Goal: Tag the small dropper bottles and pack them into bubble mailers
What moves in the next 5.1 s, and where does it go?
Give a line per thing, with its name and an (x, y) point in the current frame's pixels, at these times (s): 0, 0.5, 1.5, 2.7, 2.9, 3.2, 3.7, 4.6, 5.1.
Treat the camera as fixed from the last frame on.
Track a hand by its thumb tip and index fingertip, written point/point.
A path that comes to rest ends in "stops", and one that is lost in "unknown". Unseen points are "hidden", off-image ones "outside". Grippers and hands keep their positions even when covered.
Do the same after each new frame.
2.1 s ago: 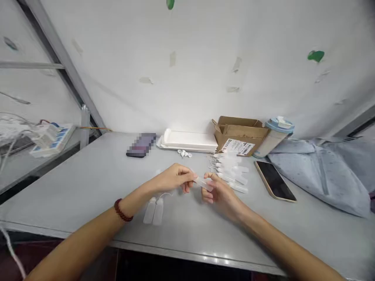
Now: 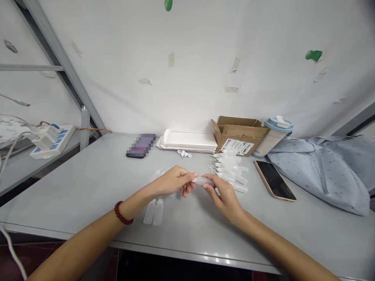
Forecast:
small translucent dropper bottle: (158, 212) (158, 212) (158, 212) (158, 212) (158, 212) (158, 212) (158, 209) (187, 188) (195, 177)
small round white tag: hidden hidden hidden hidden hidden hidden hidden (176, 161) (191, 167)
left hand: (200, 175)/(193, 190) (201, 180)/(197, 184) (200, 181)/(192, 193) (177, 161)/(186, 159) (176, 158)/(183, 158) (172, 157)/(181, 156) (176, 159)/(183, 160) (176, 164)/(177, 165) (193, 165)/(193, 169)
right hand: (204, 184)/(200, 179) (206, 177)/(202, 185) (205, 176)/(208, 191) (205, 178)/(201, 169) (180, 218)/(174, 201) (172, 245)/(161, 214) (168, 257)/(156, 227) (191, 202)/(189, 205) (201, 190)/(194, 192)

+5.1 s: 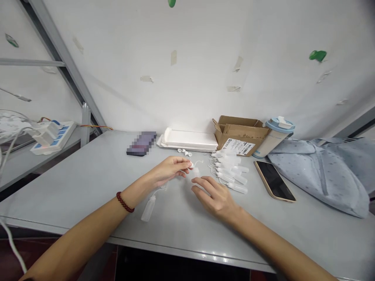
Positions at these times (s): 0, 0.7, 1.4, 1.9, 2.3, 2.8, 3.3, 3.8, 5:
small translucent dropper bottle: (195, 176) (201, 175) (201, 177) (203, 179) (203, 180) (204, 180) (202, 176) (202, 176) (204, 178)
small round white tag: (191, 165) (195, 168) (195, 171) (197, 176) hidden hidden hidden hidden hidden
left hand: (193, 164)/(193, 168) (196, 168)/(196, 174) (198, 171)/(196, 176) (198, 178)/(199, 178) (200, 175)/(195, 185) (201, 174)/(196, 187) (200, 176)/(196, 184) (199, 169)/(194, 185) (202, 178)/(192, 191)
right hand: (201, 189)/(194, 191) (207, 181)/(204, 181) (206, 176)/(205, 175) (209, 172)/(206, 173) (208, 174)/(205, 176) (208, 174)/(206, 174) (208, 179)/(202, 173) (209, 180)/(201, 172) (209, 176)/(203, 181)

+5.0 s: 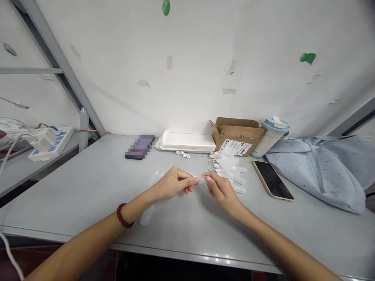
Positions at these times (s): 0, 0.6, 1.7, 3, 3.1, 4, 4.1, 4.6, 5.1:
small translucent dropper bottle: (202, 180) (202, 182) (202, 178) (232, 158) hidden hidden hidden hidden hidden
small translucent dropper bottle: (146, 215) (146, 215) (146, 215) (146, 215) (146, 215) (166, 217) (174, 214) (190, 180) (190, 178)
small round white tag: hidden hidden hidden hidden (178, 159) (180, 155) (181, 155) (189, 166) (189, 170)
left hand: (200, 179)/(190, 193) (197, 184)/(194, 189) (200, 182)/(199, 185) (180, 162)/(185, 164) (177, 161)/(182, 162) (182, 157)/(183, 155) (184, 158)/(184, 156) (191, 164)/(189, 166) (193, 167)/(191, 172)
right hand: (207, 177)/(201, 183) (204, 174)/(214, 188) (208, 172)/(213, 188) (230, 156)/(226, 152) (226, 159)/(221, 155) (165, 231)/(164, 218) (173, 226)/(171, 214) (189, 189)/(186, 185) (190, 189)/(187, 186)

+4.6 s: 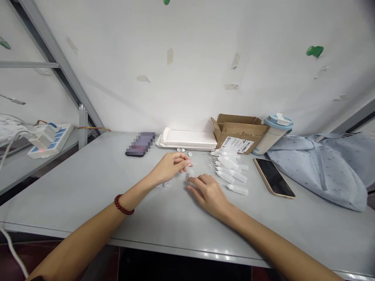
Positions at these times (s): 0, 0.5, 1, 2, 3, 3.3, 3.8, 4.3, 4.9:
small round white tag: (190, 164) (190, 168) (190, 168) (190, 168) (190, 168) (190, 170) (189, 171) (191, 173) (192, 173)
left hand: (192, 162)/(190, 164) (194, 165)/(193, 170) (192, 167)/(192, 164) (191, 169)/(192, 161) (194, 165)/(191, 169) (193, 169)/(191, 173) (191, 172)/(189, 169) (194, 170)/(192, 172) (197, 167)/(185, 179)
right hand: (190, 187)/(187, 182) (191, 187)/(188, 184) (192, 186)/(188, 183) (197, 182)/(193, 184) (198, 182)/(194, 183) (198, 183)/(193, 186) (198, 182)/(194, 184) (198, 181)/(194, 184) (203, 176)/(199, 179)

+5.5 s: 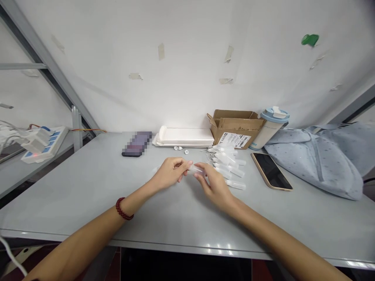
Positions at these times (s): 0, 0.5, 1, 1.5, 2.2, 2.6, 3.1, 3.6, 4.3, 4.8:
small translucent dropper bottle: (196, 169) (197, 170) (197, 164) (221, 162) hidden hidden hidden hidden hidden hidden
small translucent dropper bottle: (165, 181) (165, 181) (165, 181) (165, 181) (165, 181) (165, 181) (174, 175) (197, 166) (193, 169) (193, 175)
small round white tag: hidden hidden hidden hidden (182, 159) (169, 152) (172, 156) (179, 156) (187, 164) (188, 170)
left hand: (193, 162)/(186, 175) (195, 165)/(187, 178) (189, 159)/(188, 167) (184, 155)/(189, 153) (181, 160)/(185, 158) (171, 154)/(172, 152) (174, 157)/(175, 156) (183, 156)/(183, 159) (189, 165)/(191, 162) (192, 171)/(188, 174)
right hand: (196, 173)/(194, 167) (199, 170)/(197, 179) (201, 168)/(198, 165) (222, 165)/(221, 167) (216, 165)/(215, 164) (175, 192)/(170, 179) (174, 187)/(175, 182) (198, 176)/(195, 177) (196, 173)/(201, 173) (195, 176)/(198, 174)

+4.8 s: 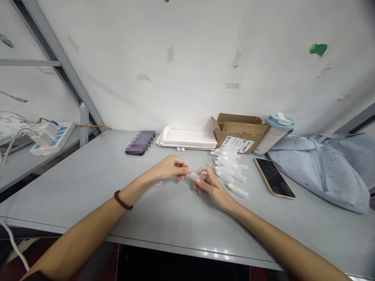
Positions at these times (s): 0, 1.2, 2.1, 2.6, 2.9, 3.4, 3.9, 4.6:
small translucent dropper bottle: (195, 176) (196, 174) (197, 174) (197, 175) (196, 175) (197, 175) (199, 170) (237, 145)
small round white tag: (190, 172) (191, 170) hidden hidden hidden hidden (195, 167) (233, 142)
left hand: (194, 172)/(190, 175) (194, 167)/(190, 173) (194, 169)/(188, 177) (195, 172)/(192, 178) (194, 170)/(186, 181) (196, 174)/(191, 182) (187, 162)/(188, 164) (176, 153)/(183, 152)
right hand: (197, 178)/(200, 176) (199, 173)/(199, 173) (200, 171)/(199, 173) (201, 169)/(200, 173) (199, 173)/(198, 173) (199, 172)/(203, 184) (201, 169)/(203, 180) (236, 146)/(235, 142)

